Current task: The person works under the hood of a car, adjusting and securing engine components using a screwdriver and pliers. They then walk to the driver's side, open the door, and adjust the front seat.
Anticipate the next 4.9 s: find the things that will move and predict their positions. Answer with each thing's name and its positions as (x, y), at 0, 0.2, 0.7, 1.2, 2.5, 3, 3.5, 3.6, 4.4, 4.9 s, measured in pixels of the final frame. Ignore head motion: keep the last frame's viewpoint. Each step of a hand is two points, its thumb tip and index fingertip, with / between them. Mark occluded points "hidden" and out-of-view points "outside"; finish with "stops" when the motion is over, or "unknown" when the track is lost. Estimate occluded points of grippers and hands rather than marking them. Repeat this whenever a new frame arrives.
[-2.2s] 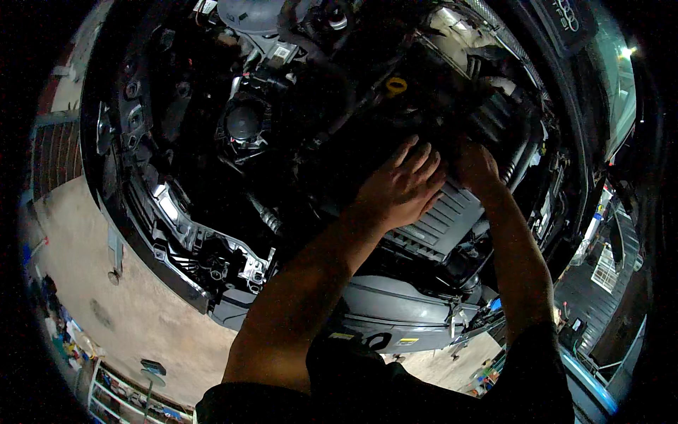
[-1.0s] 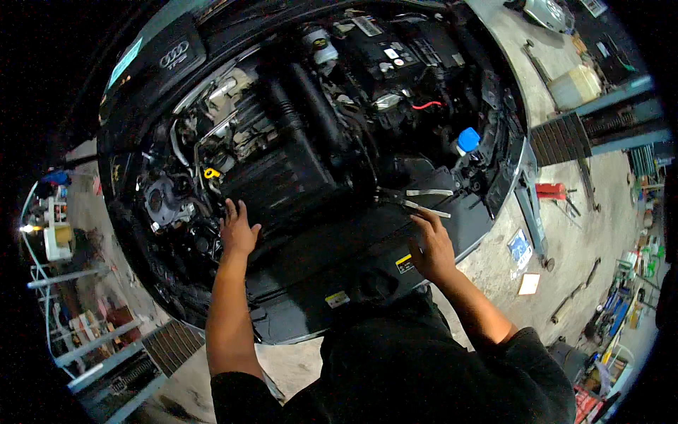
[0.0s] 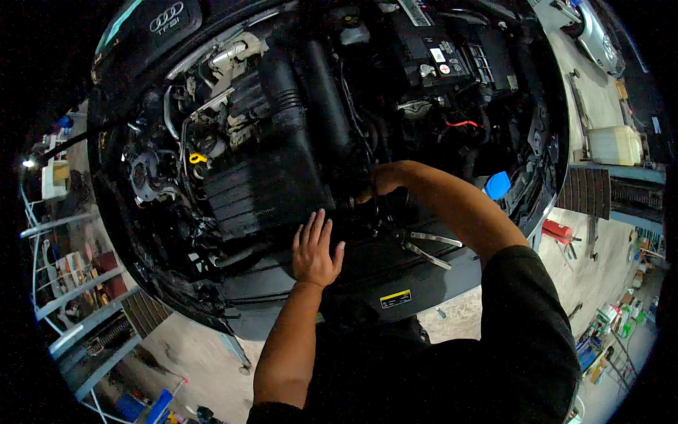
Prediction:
black ribbed air filter housing: (265, 193) (265, 193) (265, 193) (265, 193) (279, 185) (279, 186) (274, 187) (275, 186) (270, 190) (267, 191)

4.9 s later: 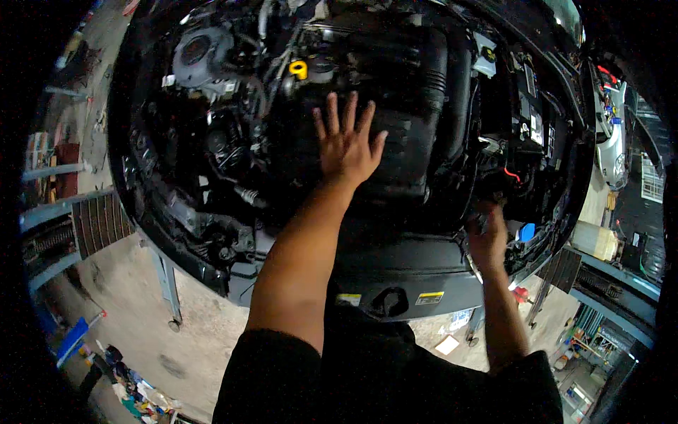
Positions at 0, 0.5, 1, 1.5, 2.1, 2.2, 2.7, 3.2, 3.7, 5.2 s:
black ribbed air filter housing: (369, 148) (366, 144) (380, 140) (376, 139) (366, 139) (372, 139) (373, 158) (375, 162) (374, 165) (358, 142)
left hand: (385, 132)/(372, 102) (289, 150)/(291, 149) (319, 135)/(311, 139) (324, 146)/(316, 141) (322, 179)/(301, 164) (322, 180)/(301, 161) (319, 182)/(302, 161) (316, 185)/(302, 163) (316, 187)/(304, 163) (337, 200)/(322, 161)
right hand: (473, 221)/(480, 207) (368, 224)/(387, 198) (362, 192)/(369, 170) (366, 194)/(372, 172) (364, 192)/(375, 167) (375, 195)/(382, 170) (375, 203)/(392, 182) (377, 206)/(394, 185) (377, 205)/(393, 184) (368, 100)/(382, 102)

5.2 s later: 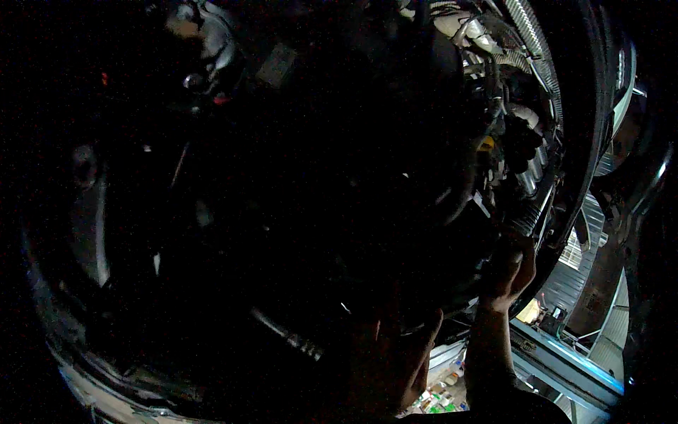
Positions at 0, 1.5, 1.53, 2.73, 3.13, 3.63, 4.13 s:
black ribbed air filter housing: (456, 265) (441, 259) (441, 258) (435, 247) (451, 259) (443, 269) (441, 248)
left hand: (425, 339)/(431, 299) (472, 281)/(467, 230) (472, 281)/(466, 228) (461, 265)/(471, 227) (463, 255)/(474, 223) (461, 262)/(473, 229) (433, 236)/(456, 196)
right hand: (520, 251)/(502, 232) (427, 225)/(438, 191) (429, 224)/(439, 192) (483, 217)/(491, 215) (482, 247)/(519, 235) (456, 284)/(487, 256) (434, 352)/(453, 332)

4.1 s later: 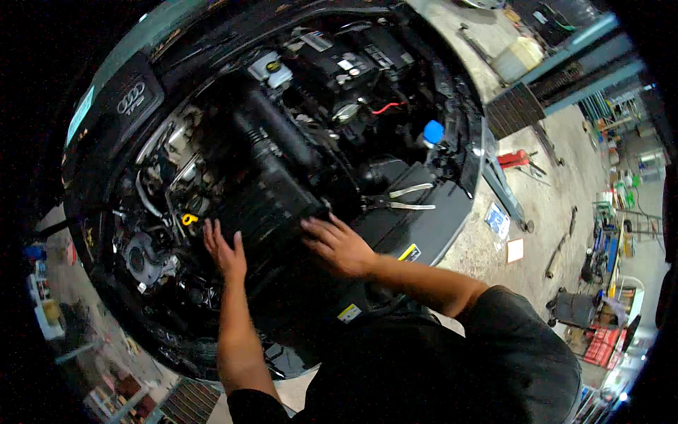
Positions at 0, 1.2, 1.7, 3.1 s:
left hand: (234, 234)/(212, 224) (223, 250)/(215, 258) (286, 317)/(265, 311) (320, 212)/(314, 193)
right hand: (325, 256)/(306, 239) (458, 316)/(465, 303) (446, 274)/(455, 255) (444, 265)/(454, 246)

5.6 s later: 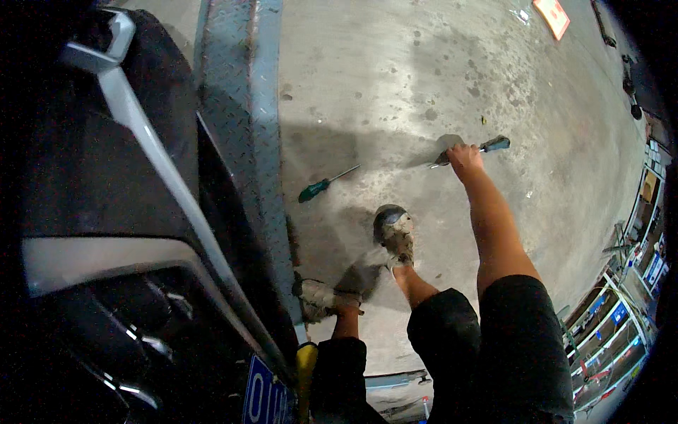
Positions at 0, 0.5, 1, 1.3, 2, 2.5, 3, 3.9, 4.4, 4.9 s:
long screwdriver with dark handle: (472, 153) (492, 353) hidden hidden hidden hidden hidden hidden hidden hidden
right hand: (454, 157)/(453, 156) (494, 332)/(490, 329) unknown

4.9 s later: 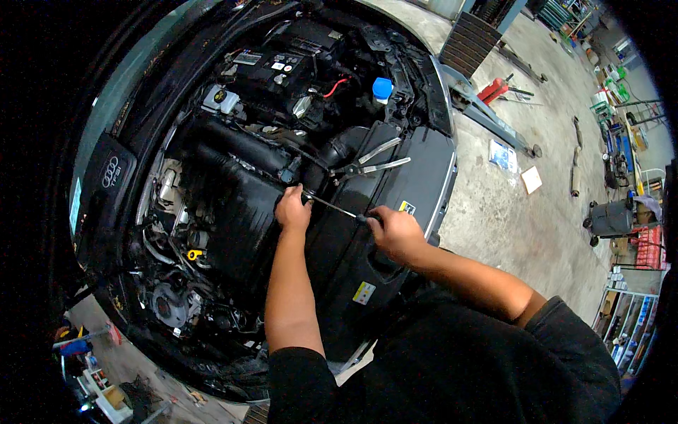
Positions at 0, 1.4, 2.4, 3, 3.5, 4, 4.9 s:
right hand: (373, 225)/(379, 216) (369, 229)/(371, 213) (373, 228)/(373, 214) (369, 227)/(374, 216) (367, 225)/(372, 217) (365, 233)/(359, 219) (357, 229)/(358, 222)

